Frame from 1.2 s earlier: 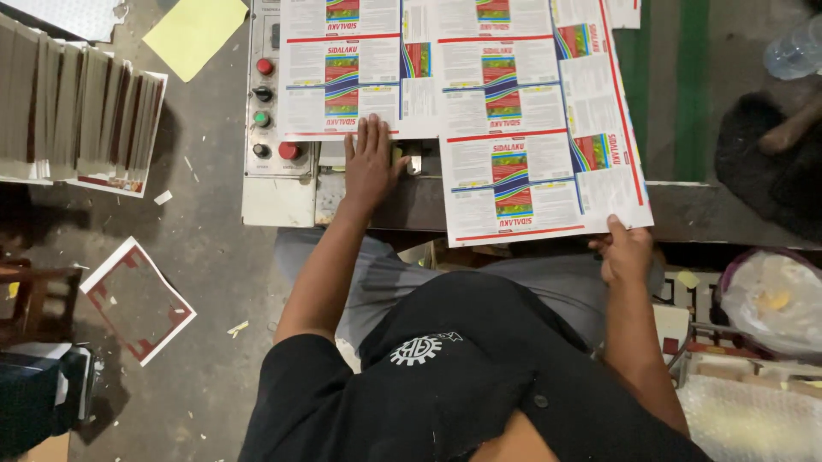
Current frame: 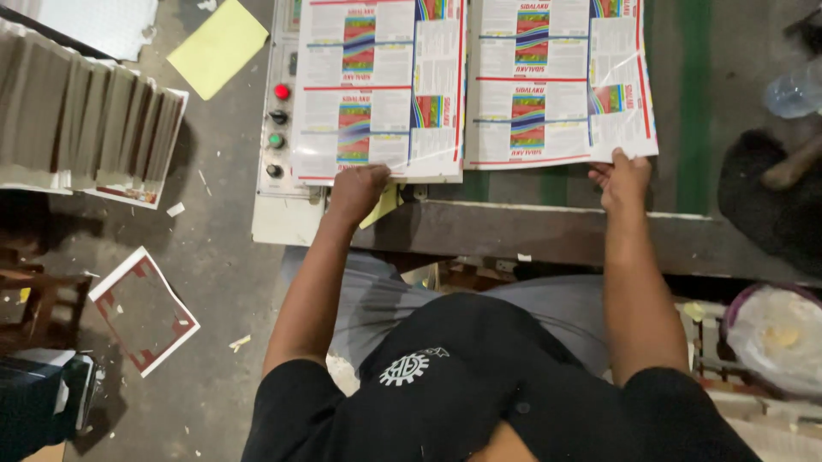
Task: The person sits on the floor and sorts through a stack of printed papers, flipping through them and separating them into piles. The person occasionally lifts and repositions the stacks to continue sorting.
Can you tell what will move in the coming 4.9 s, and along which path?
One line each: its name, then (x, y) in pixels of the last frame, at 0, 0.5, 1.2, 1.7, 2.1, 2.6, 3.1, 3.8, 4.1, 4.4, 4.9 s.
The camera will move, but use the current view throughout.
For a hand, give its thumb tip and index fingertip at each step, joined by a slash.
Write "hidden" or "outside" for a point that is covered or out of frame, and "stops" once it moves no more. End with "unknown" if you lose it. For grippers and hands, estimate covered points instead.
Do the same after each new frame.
printed label sheet: (559, 67) outside outside hidden hidden hidden hidden hidden hidden hidden hidden
printed label sheet: (379, 77) (377, 69) (540, 114) (577, 86) (608, 33) (608, 33) (608, 33) hidden hidden hidden hidden
printed label sheet: hidden hidden (366, 74) (385, 73) (386, 77) (454, 105) (461, 83) (565, 100) (568, 70) (584, 45) (584, 45)
printed label sheet: hidden hidden hidden hidden hidden (337, 85) (337, 85) (391, 81) (394, 76) (419, 83) (478, 128)
left hand: (387, 179)/(384, 179) (369, 159)/(371, 149) (431, 191)/(429, 170) (400, 174)/(399, 173) (390, 177)/(391, 176) (476, 227)/(483, 209) (470, 219)/(471, 202) (401, 176)/(401, 168) (401, 172)/(398, 166) (422, 184)/(424, 173) (478, 226)/(480, 209)
right hand: (618, 148)/(616, 141) (568, 157)/(569, 148) (581, 216)/(581, 210) (602, 188)/(604, 180) (597, 164)/(595, 157) (499, 219)/(497, 201) (520, 179)/(513, 175) (621, 198)/(621, 194) (619, 151)/(617, 145) (580, 176)/(581, 167) (518, 218)/(512, 210)

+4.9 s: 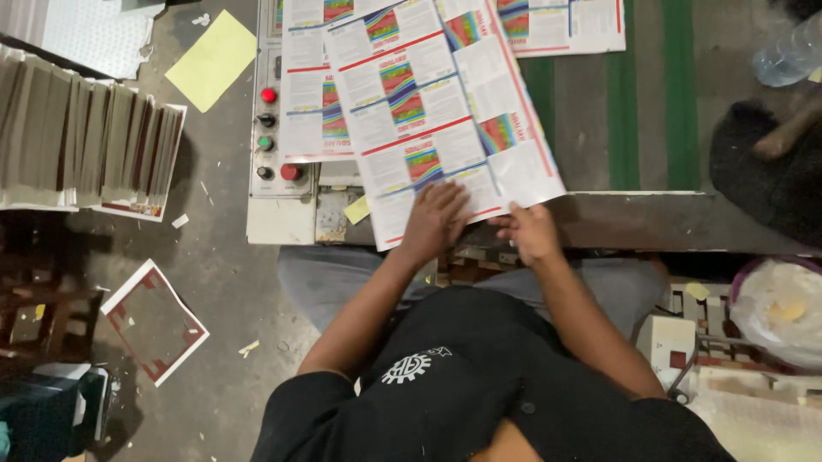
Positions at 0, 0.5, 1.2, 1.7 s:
printed label sheet: (439, 110) (550, 121) (551, 78) (551, 78)
printed label sheet: (312, 74) (312, 74) (355, 140) (441, 167)
left hand: (466, 216)/(466, 198) (398, 166)/(384, 138) (380, 162)/(380, 160) (476, 232)/(476, 220)
right hand: (508, 206)/(502, 199) (610, 204)/(605, 201) (570, 168)/(575, 157) (498, 215)/(489, 208)

